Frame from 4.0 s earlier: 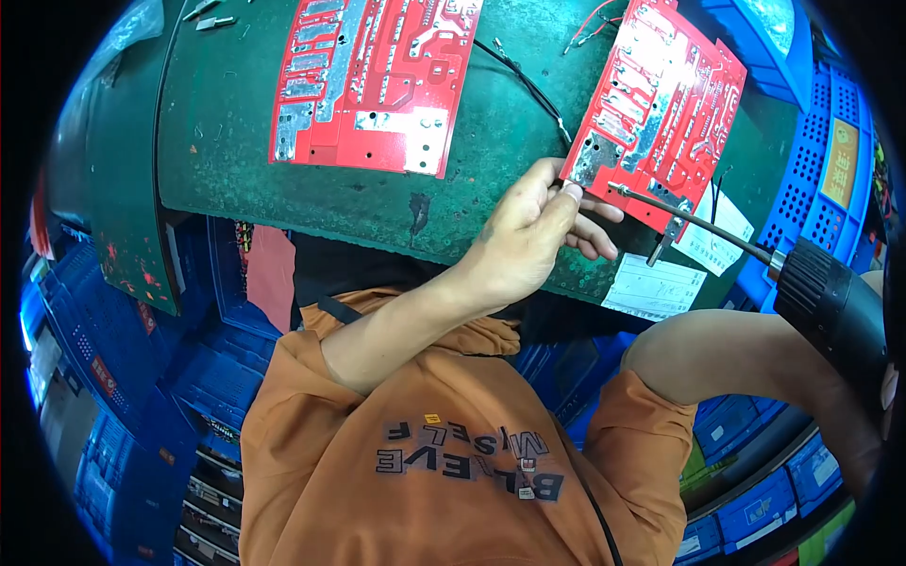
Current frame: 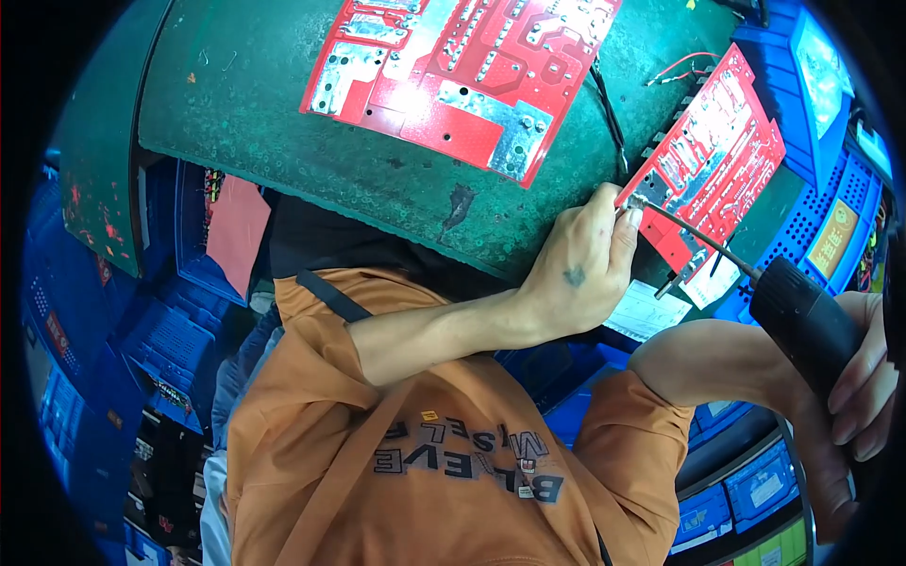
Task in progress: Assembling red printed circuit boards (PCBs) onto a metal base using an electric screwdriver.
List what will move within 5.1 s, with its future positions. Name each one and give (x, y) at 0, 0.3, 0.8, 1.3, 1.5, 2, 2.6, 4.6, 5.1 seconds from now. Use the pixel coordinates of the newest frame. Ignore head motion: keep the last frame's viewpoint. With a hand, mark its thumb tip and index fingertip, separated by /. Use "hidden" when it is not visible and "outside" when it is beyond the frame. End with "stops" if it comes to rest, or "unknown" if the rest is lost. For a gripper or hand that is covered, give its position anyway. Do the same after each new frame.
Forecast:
black electric screwdriver: hidden hidden (797, 297) (814, 438) (786, 461) (763, 488) (771, 464) (793, 397) (791, 403)
small silver screw: hidden hidden hidden hidden hidden hidden hidden (657, 249) (634, 241)
left hand: (639, 211)/(629, 219) (636, 213)/(624, 224) (631, 209)/(620, 215) (595, 283)/(573, 234) (556, 37)/(549, 4) outside (546, 291)/(559, 278) (630, 266)/(661, 242) (619, 245)/(655, 239)

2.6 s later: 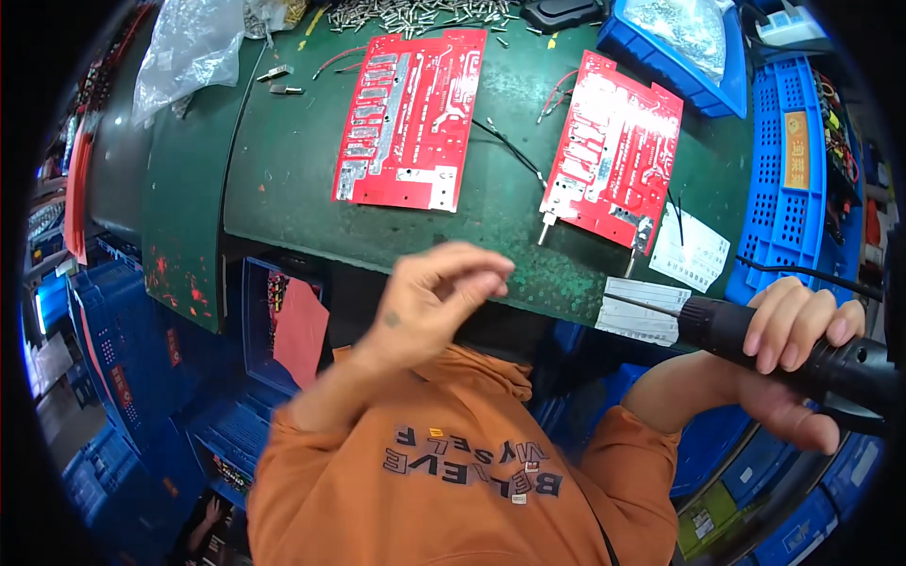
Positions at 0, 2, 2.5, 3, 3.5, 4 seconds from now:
black electric screwdriver: (779, 348) (755, 267) (747, 268) (765, 231) (766, 218) (767, 255)
small silver screw: hidden (547, 215) (524, 215) (542, 190) (538, 183) (523, 209)
left hand: (495, 281)/(505, 271) (558, 247)/(587, 224) (542, 234)/(573, 221) (309, 140)/(317, 114) (290, 96)/(294, 84) (296, 110)/(285, 104)

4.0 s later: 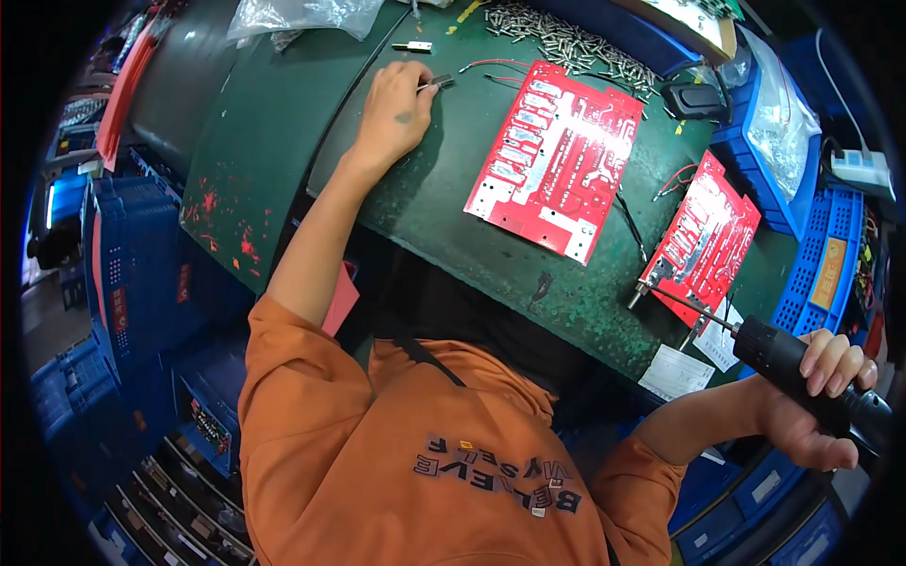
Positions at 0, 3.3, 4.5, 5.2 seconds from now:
black electric screwdriver: (796, 371) hidden (743, 301) (806, 377)
red circuit board: (556, 158) (578, 184) (587, 188) (576, 178)
metal terminal post: (437, 82) (607, 284) (608, 284) (595, 287)
small silver screw: (643, 282) hidden (604, 262) hidden
left hand: (434, 92)/(423, 81) (615, 282)/(621, 302) (620, 285)/(621, 296) (554, 262)/(558, 235)

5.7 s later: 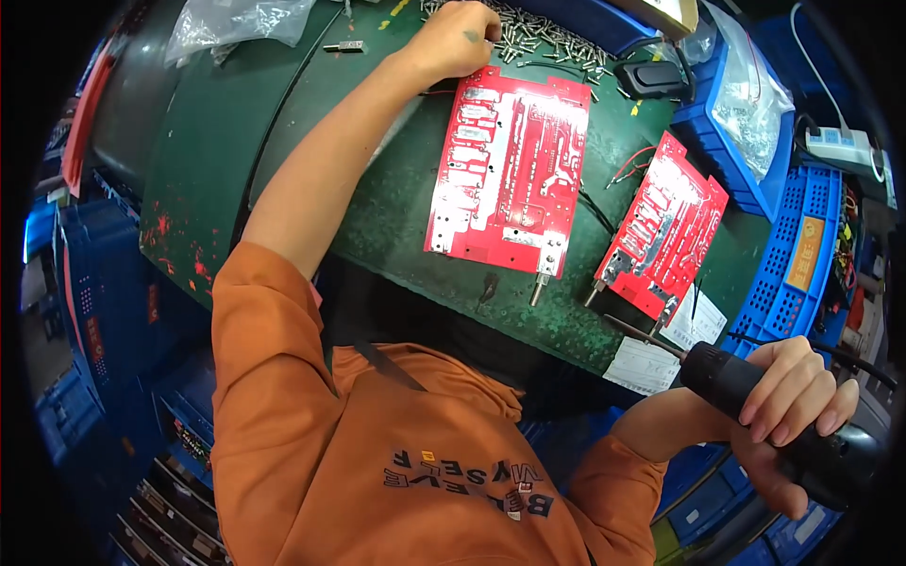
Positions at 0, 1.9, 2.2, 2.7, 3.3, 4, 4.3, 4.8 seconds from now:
black electric screwdriver: (757, 399) (702, 421) (707, 413) (702, 381) (726, 384) (721, 369) (717, 370) (702, 328)
metal terminal post: (538, 290) (538, 290) (538, 290) (538, 290) (538, 290) (538, 290) (538, 290) (560, 287)
metal terminal post: (344, 47) (344, 47) (344, 47) (344, 47) (344, 47) (434, 271) (450, 255) hidden
small silver screw: hidden (499, 330) (480, 334) (481, 311) (506, 295) (495, 286) (492, 288) (485, 264)
left hand: (489, 43)/(491, 40) (485, 333)/(508, 325) (497, 328)/(513, 327) (488, 291)/(522, 303) (343, 78)/(341, 54) (441, 283)/(450, 271) (460, 255)/(475, 243) (485, 264)/(498, 259)

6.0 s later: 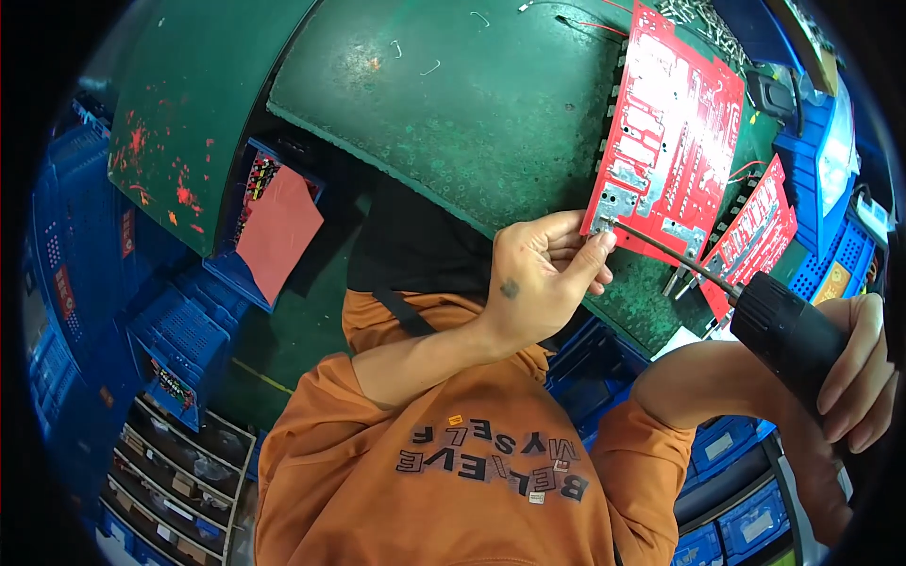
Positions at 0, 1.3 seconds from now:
black electric screwdriver: (796, 340) (775, 320)
small silver screw: (607, 221) (581, 219)

